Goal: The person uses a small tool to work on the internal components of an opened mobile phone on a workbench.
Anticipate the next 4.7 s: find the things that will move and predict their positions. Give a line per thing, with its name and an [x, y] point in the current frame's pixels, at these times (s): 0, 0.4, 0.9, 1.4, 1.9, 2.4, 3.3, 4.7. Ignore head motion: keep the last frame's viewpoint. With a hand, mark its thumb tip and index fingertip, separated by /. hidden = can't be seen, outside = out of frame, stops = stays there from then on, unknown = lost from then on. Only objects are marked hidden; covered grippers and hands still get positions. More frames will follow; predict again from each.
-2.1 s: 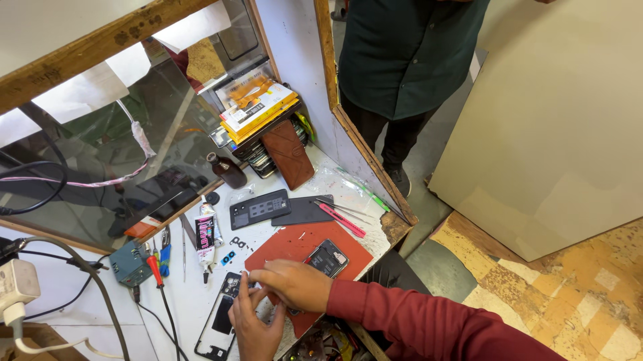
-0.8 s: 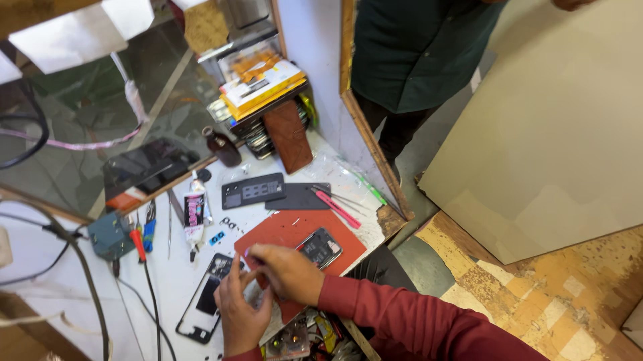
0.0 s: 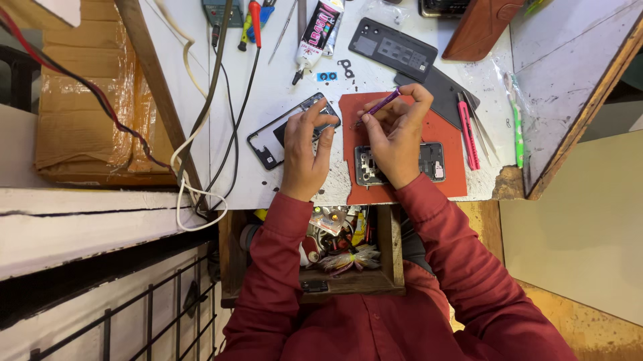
purple precision screwdriver: [381, 104] [392, 106] [384, 111] [376, 115] [383, 139] [370, 147] hidden hidden
black phone mid-frame: [291, 131] [291, 131] [291, 131] [291, 131] [291, 131] [291, 131] [291, 135] [299, 117]
left hand: [330, 127]/[323, 100] [346, 139]/[342, 123] [345, 138]/[340, 130] [346, 140]/[340, 137] [336, 131]/[334, 120] [330, 126]/[331, 116] [341, 143]/[343, 120] [332, 142]/[341, 119]
right hand: [368, 116]/[398, 91] [375, 115]/[416, 92] [369, 122]/[406, 95] [362, 128]/[397, 104] [368, 152]/[400, 130] [361, 161]/[382, 144] [359, 166]/[363, 153] [372, 168]/[371, 149]

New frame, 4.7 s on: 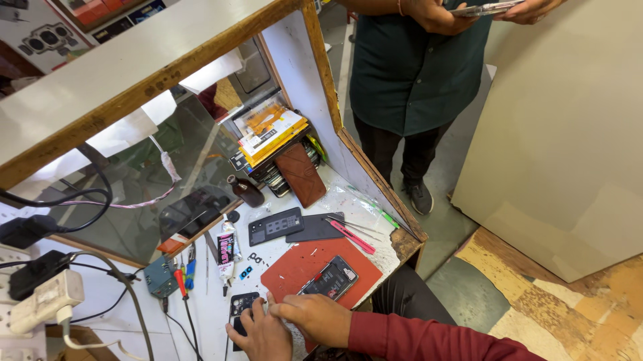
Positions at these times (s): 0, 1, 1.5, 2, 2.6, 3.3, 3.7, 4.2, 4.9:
purple precision screwdriver: hidden [288, 278] [287, 281] [285, 283] [280, 298] [274, 309] [267, 308] [273, 304] [268, 310]
black phone mid-frame: [243, 321] [229, 350] stops
left hand: [274, 317]/[269, 295] [286, 310]/[281, 311] [283, 313]/[277, 318] [279, 313]/[272, 320] [236, 326]/[241, 319] [233, 327]/[233, 319] [259, 321]/[250, 300] [268, 318]/[261, 304] [267, 313]/[262, 308]
right hand: [289, 322]/[275, 312] [290, 290]/[294, 262] [286, 292]/[292, 266] [282, 294]/[291, 269] [282, 308]/[280, 287] [277, 318]/[273, 304] [269, 317]/[268, 304] [272, 316]/[274, 298] [278, 319]/[269, 305]

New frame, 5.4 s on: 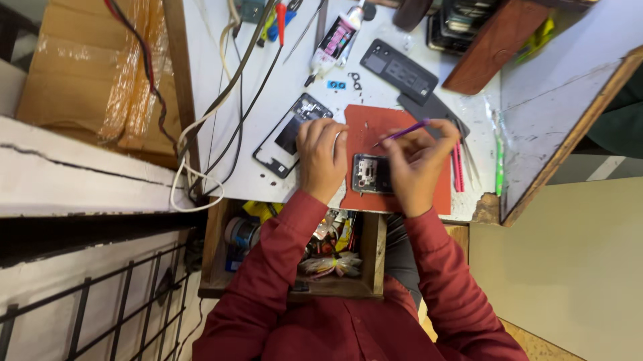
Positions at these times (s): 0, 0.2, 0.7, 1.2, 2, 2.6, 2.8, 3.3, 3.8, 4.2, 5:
purple precision screwdriver: [402, 132] [405, 124] [414, 128] [408, 131] [416, 151] [390, 172] [387, 172] [390, 173] hidden hidden [439, 159]
left hand: [343, 135]/[344, 129] [345, 132]/[346, 127] [363, 145]/[360, 131] [363, 143]/[360, 144] [355, 129]/[352, 121] [345, 123]/[344, 122] [345, 123]/[344, 122] [349, 136]/[351, 130] [367, 127]/[366, 125] [364, 127]/[364, 125] [387, 168]/[390, 148]
right hand: [386, 143]/[421, 123] [390, 133]/[426, 115] [397, 135]/[440, 119] [391, 138]/[434, 123] [396, 156]/[441, 143] [374, 180]/[410, 168] [373, 180]/[407, 168] [374, 180]/[400, 169] [382, 182]/[392, 172] [379, 183]/[397, 175] [419, 167]/[456, 157]

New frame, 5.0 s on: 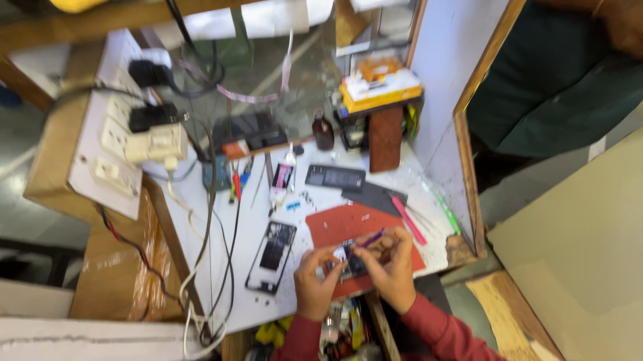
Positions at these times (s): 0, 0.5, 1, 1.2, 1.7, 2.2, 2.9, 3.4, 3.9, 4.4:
purple precision screwdriver: [371, 240] [361, 250] [387, 234] [405, 227] [397, 227] [388, 225] [393, 228] [395, 231] [412, 230] [417, 234]
left hand: [341, 264]/[334, 249] [340, 270]/[334, 253] [349, 291]/[314, 239] [345, 291]/[314, 239] [345, 292]/[314, 240] [346, 292]/[314, 239] [318, 240]/[314, 245] [315, 240]/[310, 241] [387, 258]/[378, 243] [385, 255]/[379, 239]
right hand: [361, 253]/[381, 232] [352, 260]/[373, 242] [374, 236]/[401, 229] [394, 227]/[424, 220] [387, 233]/[409, 219] [384, 235]/[400, 218] [382, 235]/[397, 219] [381, 240]/[397, 223] [403, 240]/[432, 220] [404, 242]/[434, 227]

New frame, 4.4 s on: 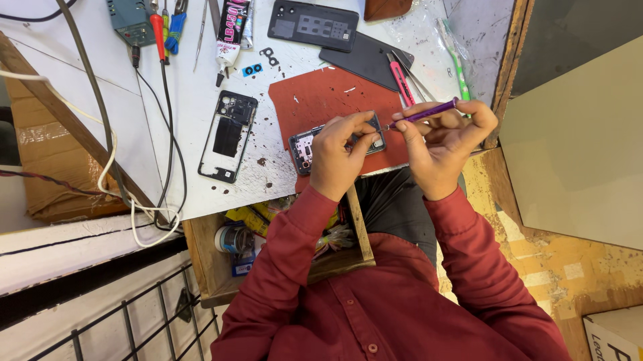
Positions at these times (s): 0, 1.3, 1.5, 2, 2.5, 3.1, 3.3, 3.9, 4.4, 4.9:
purple precision screwdriver: [424, 113] [403, 113] [403, 112] [400, 112] [383, 110] [383, 113] [380, 107] [382, 104] [441, 117] [438, 123]
left hand: [375, 135]/[371, 113] [370, 152]/[370, 137] [369, 152]/[370, 136] [368, 150]/[369, 136] [362, 150]/[367, 133] [362, 149]/[364, 132] [362, 148]/[364, 132] [292, 101]/[286, 103] [296, 100]/[290, 100] [351, 132]/[345, 114]
right hand: [403, 122]/[452, 107] [385, 126]/[419, 109] [385, 125]/[419, 107] [383, 123]/[417, 106] [372, 122]/[392, 111] [365, 115]/[389, 99] [365, 116]/[384, 98] [373, 118]/[389, 104] [429, 119]/[473, 118] [423, 127]/[472, 124]

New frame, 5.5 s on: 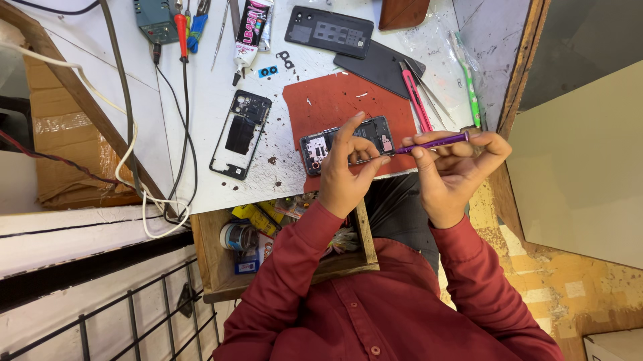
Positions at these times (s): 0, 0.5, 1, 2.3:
purple precision screwdriver: [434, 143] [420, 149] [424, 145] [429, 130]
left hand: [383, 158]/[359, 115] [382, 153]/[375, 112] [381, 152]/[357, 102] [383, 158]/[362, 100]
right hand: [418, 148]/[467, 140] [407, 154]/[448, 149] [410, 148]/[454, 143] [410, 133]/[451, 127]

